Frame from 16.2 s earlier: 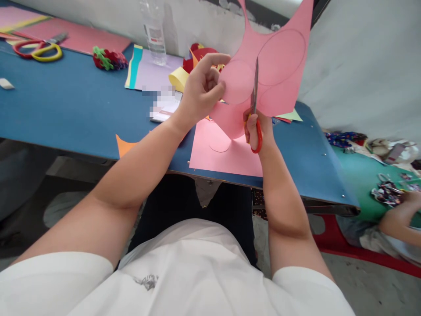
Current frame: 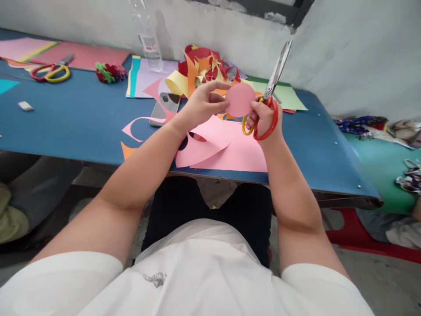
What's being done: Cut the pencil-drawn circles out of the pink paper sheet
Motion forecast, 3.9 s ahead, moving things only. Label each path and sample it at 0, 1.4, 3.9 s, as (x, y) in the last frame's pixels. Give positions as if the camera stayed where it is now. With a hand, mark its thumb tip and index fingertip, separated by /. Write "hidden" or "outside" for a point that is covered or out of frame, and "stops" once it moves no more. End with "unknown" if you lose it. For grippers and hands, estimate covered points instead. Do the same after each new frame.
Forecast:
red and yellow scissors: (268, 98) (235, 116) (320, 98)
pink sheet with drawn circles and holes: (191, 140) (191, 140) (273, 116)
pink paper circle: (240, 100) (214, 79) (219, 135)
orange paper scrap: (128, 151) (128, 151) (175, 134)
left hand: (229, 107)/(230, 93) (211, 89)/(206, 81) (183, 119)/(185, 112)
right hand: (247, 94)/(252, 105) (232, 98)/(222, 124) (328, 81)/(318, 90)

